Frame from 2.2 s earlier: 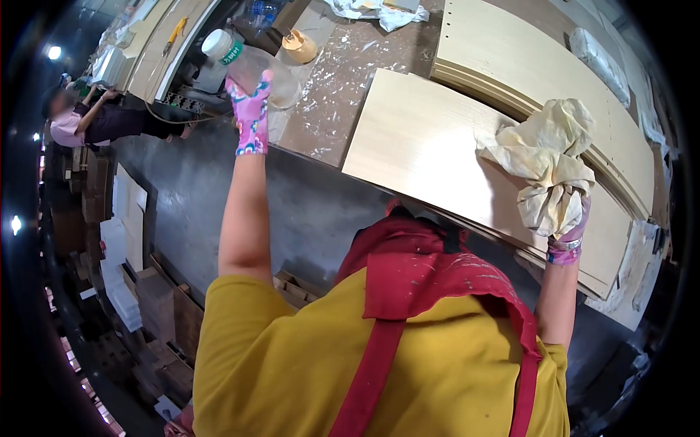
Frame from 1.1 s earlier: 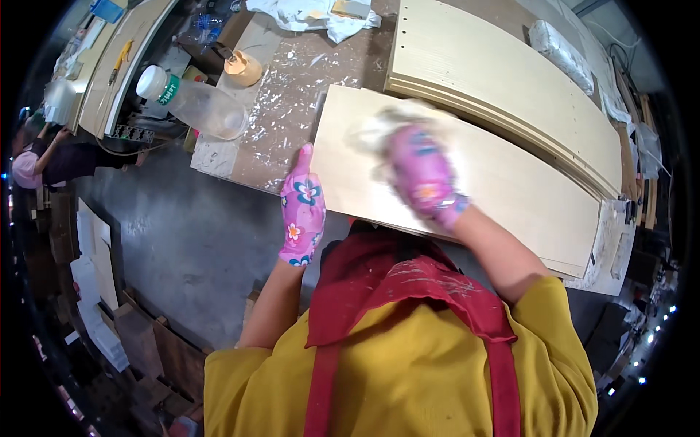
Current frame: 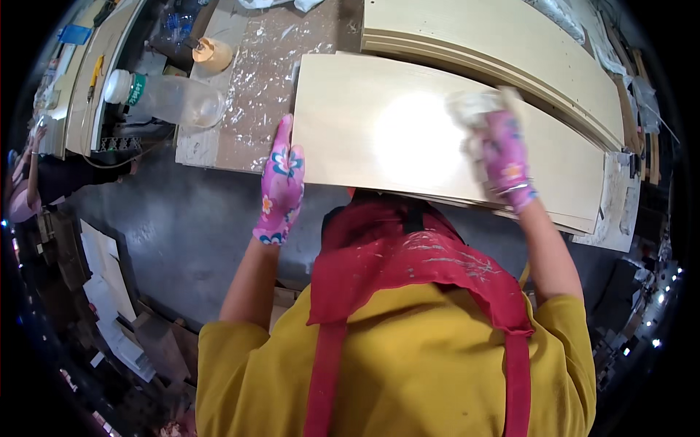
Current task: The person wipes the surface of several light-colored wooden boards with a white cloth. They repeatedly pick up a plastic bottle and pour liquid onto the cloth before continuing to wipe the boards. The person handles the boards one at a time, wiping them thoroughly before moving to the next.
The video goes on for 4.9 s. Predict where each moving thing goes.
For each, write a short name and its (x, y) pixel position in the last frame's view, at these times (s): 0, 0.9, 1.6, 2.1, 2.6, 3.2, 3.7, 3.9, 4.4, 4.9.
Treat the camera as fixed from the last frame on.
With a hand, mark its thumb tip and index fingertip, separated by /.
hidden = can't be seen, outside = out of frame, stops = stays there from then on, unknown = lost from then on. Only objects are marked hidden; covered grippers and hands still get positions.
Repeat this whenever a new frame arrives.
crumpled off-white cloth: (479, 118) (333, 170) (527, 181) (562, 190) (593, 152) (598, 163) (594, 177) (597, 191) (593, 197) (592, 168)
long pale wooden board with drilled holes: (443, 133) (443, 133) (443, 133) (443, 133) (494, 161) (519, 160) (535, 168) (535, 168) (524, 171) (502, 167)
left hand: (296, 150)/(285, 119) (320, 82)/(317, 79) (298, 87)/(296, 88) (297, 83)/(291, 54) (490, 108)/(498, 85) (473, 99)/(484, 79) (467, 99)/(479, 81) (466, 98)/(478, 79) (477, 112)/(481, 87) (499, 136)/(497, 97)
right hand: (477, 132)/(475, 125) (356, 190)/(346, 175) (513, 197)/(516, 184) (549, 187)/(550, 181) (584, 148)/(582, 142) (600, 154)/(599, 147) (591, 175)/(587, 170) (596, 188)/(596, 184) (598, 187)/(600, 181) (595, 157)/(590, 148)

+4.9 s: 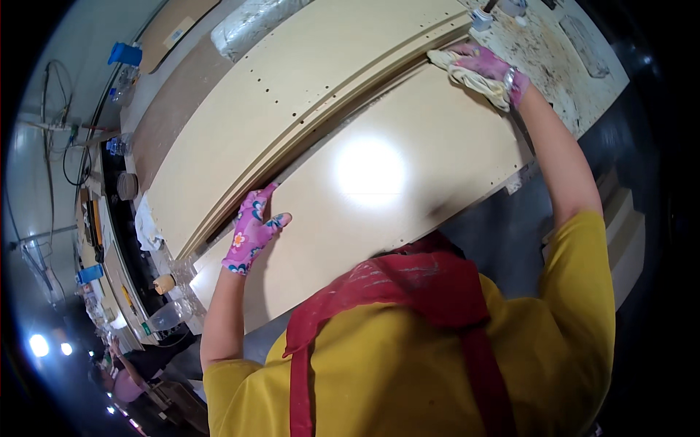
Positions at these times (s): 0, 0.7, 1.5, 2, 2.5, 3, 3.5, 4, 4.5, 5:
clear plastic bottle with green label: (166, 317) (166, 317) (166, 317) (166, 317) (166, 317) (166, 317) (166, 317) (191, 274) (219, 243) (216, 237)
crumpled off-white cloth: (468, 76) (479, 83) (433, 101) (421, 98) (367, 171) (310, 273) (285, 257) (264, 249) (323, 232) (336, 225)
left hand: (293, 218)/(274, 183) (307, 200)/(291, 172) (307, 200)/(291, 172) (308, 199)/(294, 173) (314, 203)/(283, 167) (278, 259)/(274, 244) (169, 308)/(158, 324) (199, 286)/(172, 261) (216, 243)/(235, 212) (220, 232)/(245, 203)
right hand: (454, 64)/(448, 57) (461, 93)/(466, 67) (412, 94)/(409, 87) (398, 112)/(397, 105) (369, 166)/(368, 144) (309, 238)/(297, 242) (290, 249)/(280, 231) (270, 249)/(262, 215) (345, 202)/(319, 193) (365, 193)/(335, 187)

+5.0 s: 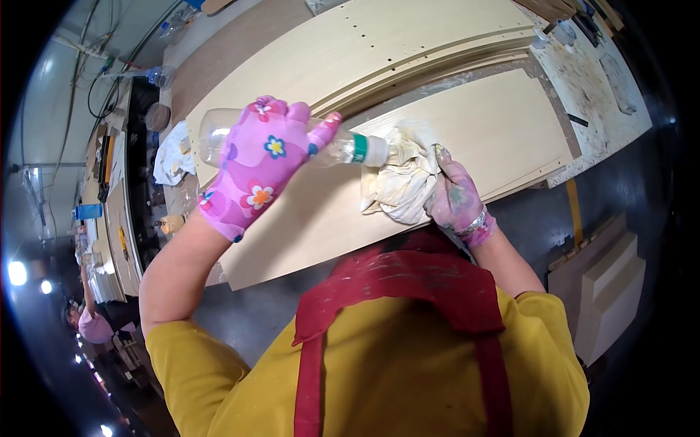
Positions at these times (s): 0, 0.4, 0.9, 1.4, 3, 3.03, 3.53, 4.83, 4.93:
clear plastic bottle with green label: (290, 142) (239, 181) (153, 249) (162, 256) stops
crumpled off-white cloth: (402, 175) (325, 167) (408, 136) (497, 108) (480, 81) (491, 77) (522, 76) (371, 150) (457, 103)
left hand: (292, 141)/(334, 116) (242, 191)/(241, 153) (160, 239)/(146, 249) (167, 246)/(154, 257) (293, 204)/(281, 174) (293, 204)/(281, 174) (292, 202)/(281, 171) (288, 205)/(277, 176) (255, 218)/(233, 196)
right hand: (439, 148)/(409, 138) (346, 127)/(312, 135) (441, 117)/(413, 119) (538, 108)/(504, 97) (480, 90)/(481, 85) (487, 85)/(488, 81) (514, 84)/(515, 78) (381, 156)/(378, 149) (455, 111)/(456, 109)

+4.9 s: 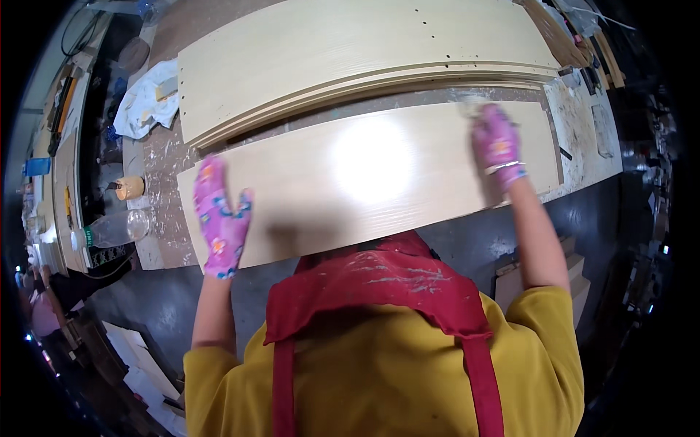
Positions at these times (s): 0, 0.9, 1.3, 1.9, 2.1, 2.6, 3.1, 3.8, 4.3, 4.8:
crumpled off-white cloth: (481, 115) (218, 160) (261, 136) (307, 218) (498, 178) (547, 160) (534, 102) (552, 118) (540, 125) (551, 123)
long pale wooden board with drilled holes: (370, 177) (370, 177) (370, 177) (370, 177) (370, 177) (370, 177) (370, 177) (399, 179) (394, 178) (401, 170)
left hand: (243, 192)/(221, 160) (212, 210)/(214, 201) (198, 209)/(209, 197) (196, 210)/(199, 199) (188, 215)/(191, 205) (176, 215)/(184, 207) (163, 219)/(173, 214) (170, 208)/(178, 203) (157, 211)/(163, 207) (153, 203)/(155, 191)
right hand: (477, 121)/(478, 119) (221, 178)/(220, 172) (261, 146)/(260, 134) (313, 224)/(315, 213) (491, 185)/(495, 183) (542, 160)/(543, 154) (525, 102)/(523, 98) (549, 109)/(549, 110) (539, 109)/(540, 104) (543, 103)/(536, 102)

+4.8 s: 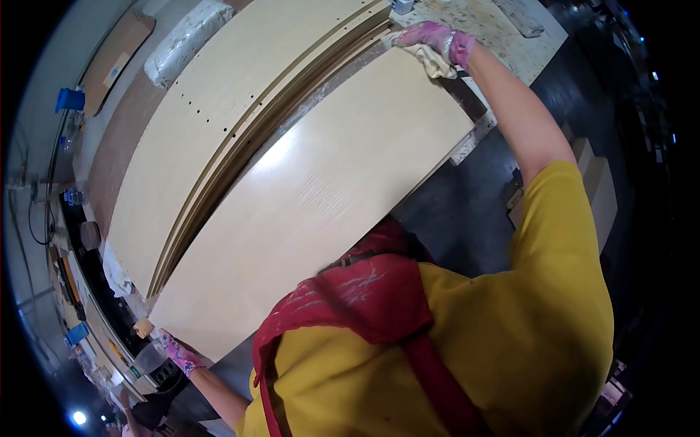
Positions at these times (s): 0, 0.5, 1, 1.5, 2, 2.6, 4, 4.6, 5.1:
crumpled off-white cloth: (424, 55) (466, 19) (522, 82) (499, 104) (262, 212) (358, 88) (306, 195) (275, 220) (321, 148)
long pale wooden board with drilled holes: (317, 202) (299, 172) (322, 226) (322, 205) (301, 200) stops
left hand: (163, 332)/(161, 322) (136, 328)/(138, 314) (158, 359)/(161, 346) (190, 344)/(188, 339) (229, 257)/(209, 235) (224, 250)/(207, 229) (193, 290)/(175, 274) stops
right hand: (397, 43)/(394, 45) outside (534, 59)/(509, 48) (506, 90)/(490, 82) (271, 237)/(259, 233) (363, 100)/(359, 90) (306, 210)/(287, 201) (264, 239)/(258, 230) (310, 142)/(314, 131)

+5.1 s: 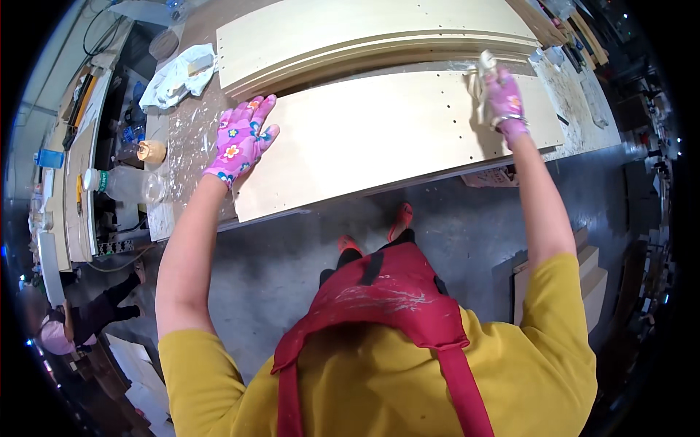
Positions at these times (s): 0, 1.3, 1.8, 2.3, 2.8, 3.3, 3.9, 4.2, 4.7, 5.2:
crumpled off-white cloth: (486, 85) (408, 100) (269, 115) (528, 95) (549, 117) (532, 103) (400, 21) (436, 14) (336, 31) (315, 31)
left hand: (273, 129)/(270, 98) (396, 195)/(395, 166) (393, 180)/(393, 149) (382, 189)/(394, 154) (374, 197)/(372, 155) (380, 186)/(368, 146) (218, 60)/(207, 64) (235, 52)/(225, 58) (232, 58)/(223, 62) (228, 59)/(219, 60)
right hand: (486, 75)/(484, 74) (400, 82)/(394, 72) (262, 147)/(257, 143) (512, 94)/(512, 89) (545, 97)/(545, 99) (531, 95)/(535, 87) (406, 15)/(402, 4) (421, 20)/(422, 16) (330, 53)/(331, 48) (313, 58)/(305, 49)

